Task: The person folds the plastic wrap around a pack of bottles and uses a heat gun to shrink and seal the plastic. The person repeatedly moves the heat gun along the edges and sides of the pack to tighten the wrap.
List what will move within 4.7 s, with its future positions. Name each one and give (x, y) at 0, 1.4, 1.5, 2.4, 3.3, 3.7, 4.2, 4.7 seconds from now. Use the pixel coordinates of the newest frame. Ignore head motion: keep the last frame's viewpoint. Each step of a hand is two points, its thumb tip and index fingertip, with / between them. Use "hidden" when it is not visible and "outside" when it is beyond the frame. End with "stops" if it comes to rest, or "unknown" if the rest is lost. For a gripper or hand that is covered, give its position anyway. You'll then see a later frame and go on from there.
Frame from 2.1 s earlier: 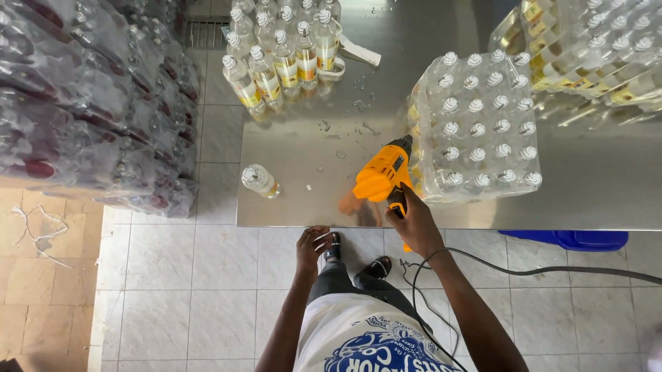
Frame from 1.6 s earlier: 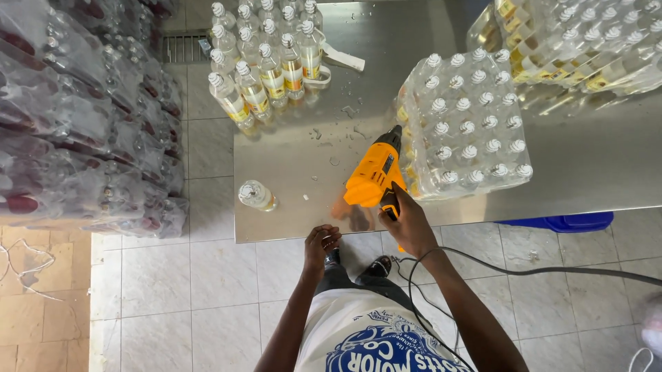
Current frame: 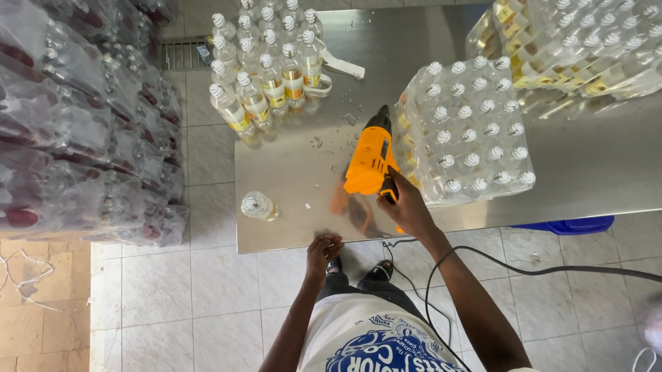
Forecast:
orange and black heat gun: (371, 161) outside outside outside outside outside outside outside
left hand: (329, 241)/(335, 236) (382, 94)/(371, 91) (385, 108)/(380, 97) (381, 153)/(366, 142) (474, 207)/(449, 186) (469, 192)/(449, 179) (461, 194)/(445, 184) (464, 213)/(440, 210)
right hand: (379, 195)/(386, 166) outside outside (657, 216)/(660, 204) outside outside outside outside/(659, 87)

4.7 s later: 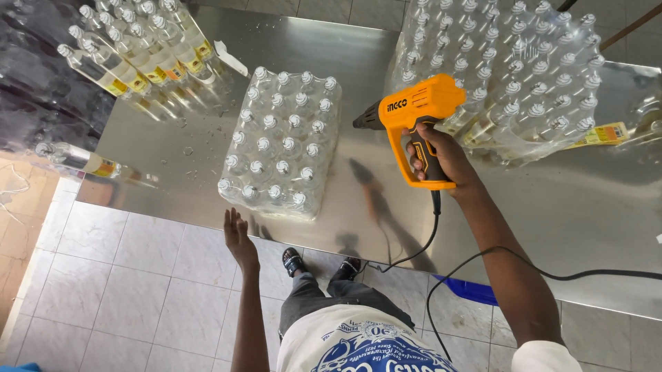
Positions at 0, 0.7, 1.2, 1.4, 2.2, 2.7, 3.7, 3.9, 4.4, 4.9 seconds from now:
orange and black heat gun: (415, 110) (427, 129) (428, 119) (424, 121) (411, 146) (405, 170) (404, 210) (402, 225) (357, 308) (297, 309)
left hand: (237, 218)/(225, 210) (230, 206)/(218, 192) (235, 211)/(221, 194) (236, 212)/(222, 194) (236, 214)/(222, 196) (236, 216)/(222, 197) (233, 215)/(222, 197) (233, 214)/(223, 196) (217, 254)/(212, 235) (185, 296)/(186, 277)
right hand: (417, 125)/(404, 134) (437, 151)/(414, 157) (432, 144)/(410, 147) (430, 146)/(408, 149) (423, 170)/(404, 178) (414, 192)/(404, 206) (423, 238)/(402, 233) (417, 256)/(392, 248) (357, 349)/(346, 317) (290, 350)/(297, 320)

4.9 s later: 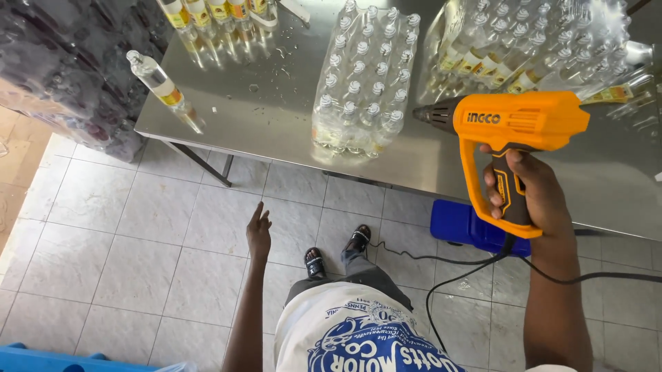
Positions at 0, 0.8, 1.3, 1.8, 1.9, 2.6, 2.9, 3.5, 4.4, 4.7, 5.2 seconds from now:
orange and black heat gun: (507, 125) (461, 109) (456, 137) (408, 154) (399, 158) (390, 188) (402, 201) (424, 195) (434, 181) (443, 185) (481, 174)
left hand: (264, 218)/(262, 201) (283, 217)/(281, 204) (298, 209)/(298, 197) (298, 218)/(299, 207) (296, 221)/(297, 210) (292, 230)/(294, 220) (295, 229)/(298, 220) (298, 229)/(302, 222) (296, 233)/(300, 226) (297, 234)/(301, 228) (300, 231)/(305, 224)
right hand: (512, 151)/(483, 153) (472, 130)/(440, 130) (465, 157)/(434, 159) (410, 175)/(400, 198) (402, 178)/(394, 203) (395, 216)/(390, 215) (405, 233)/(402, 223) (419, 227)/(414, 222) (432, 205)/(419, 219) (441, 205)/(422, 219) (472, 201)/(456, 184)

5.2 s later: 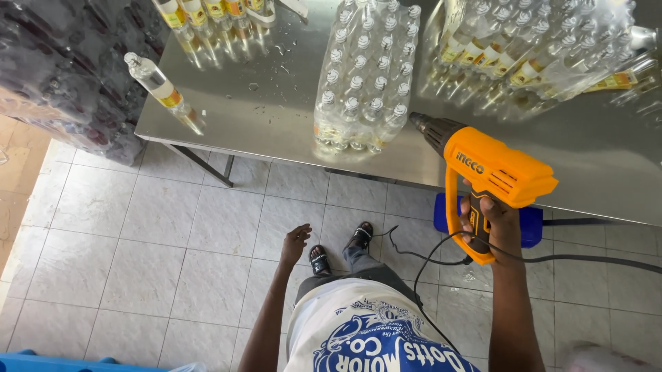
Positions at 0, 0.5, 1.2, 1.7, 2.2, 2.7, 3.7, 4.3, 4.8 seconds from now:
orange and black heat gun: (490, 170) (486, 188) (477, 143) (507, 124) (507, 70) (494, 45) outside outside outside
left hand: (306, 231)/(310, 224) (310, 226)/(313, 219) (300, 230)/(303, 223) (305, 226)/(308, 220) (319, 209)/(322, 202) (328, 192)/(330, 186) (271, 142)/(271, 127) (257, 142)/(256, 127) (257, 143)/(256, 127)
right hand: (482, 199)/(465, 181) (486, 211)/(464, 202) (476, 169)/(450, 159) (513, 145)/(484, 136) (516, 89)/(485, 87) (505, 60)/(475, 64) (449, 7)/(420, 11) outside outside

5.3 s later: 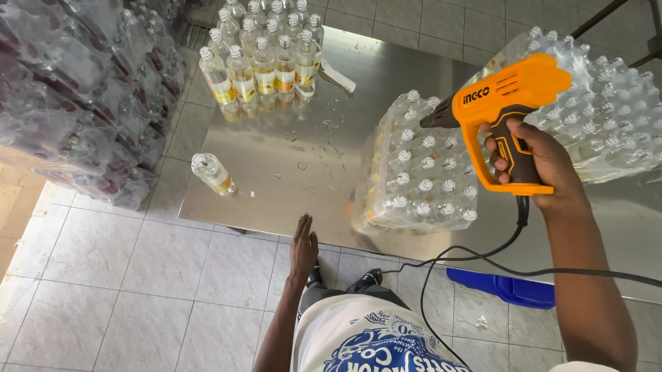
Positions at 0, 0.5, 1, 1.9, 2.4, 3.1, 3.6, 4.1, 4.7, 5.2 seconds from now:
orange and black heat gun: (500, 99) (508, 126) (520, 135) (548, 122) outside outside (621, 211) (631, 252) (554, 285) (504, 323)
left hand: (311, 232)/(310, 215) (311, 232)/(310, 215) (311, 232)/(310, 215) (312, 232)/(310, 216) (387, 210)/(372, 182) (383, 222)/(365, 195) (367, 276)/(340, 256) (397, 241)/(378, 219) (345, 278)/(326, 259) (291, 268)/(274, 248)
right hand: (508, 122)/(484, 129) (524, 150)/(491, 152) (531, 162)/(501, 162) (560, 155)/(523, 151) outside (650, 267)/(630, 258) (609, 222)/(592, 225) (623, 271)/(604, 268) (547, 310)/(532, 302) (487, 345)/(480, 334)

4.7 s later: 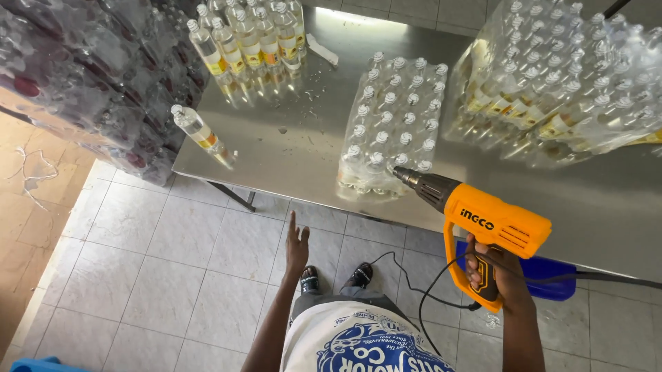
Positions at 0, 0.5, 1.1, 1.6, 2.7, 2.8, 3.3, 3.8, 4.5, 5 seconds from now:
orange and black heat gun: (488, 223) (443, 264) (398, 270) (362, 252) (290, 159) (290, 156) (292, 153) (289, 146) (288, 147) (285, 187)
left hand: (306, 228)/(292, 212) (260, 219)/(246, 200) (256, 213)/(248, 199) (249, 206)/(244, 188) stops
right hand: (479, 247)/(468, 242) (426, 286)/(421, 277) (383, 292)/(385, 293) (353, 279)/(359, 271) (288, 187)/(298, 167) (288, 184)/(298, 166) (289, 181)/(298, 170) (287, 174)/(297, 163) (284, 176)/(291, 172) (281, 214)/(290, 207)

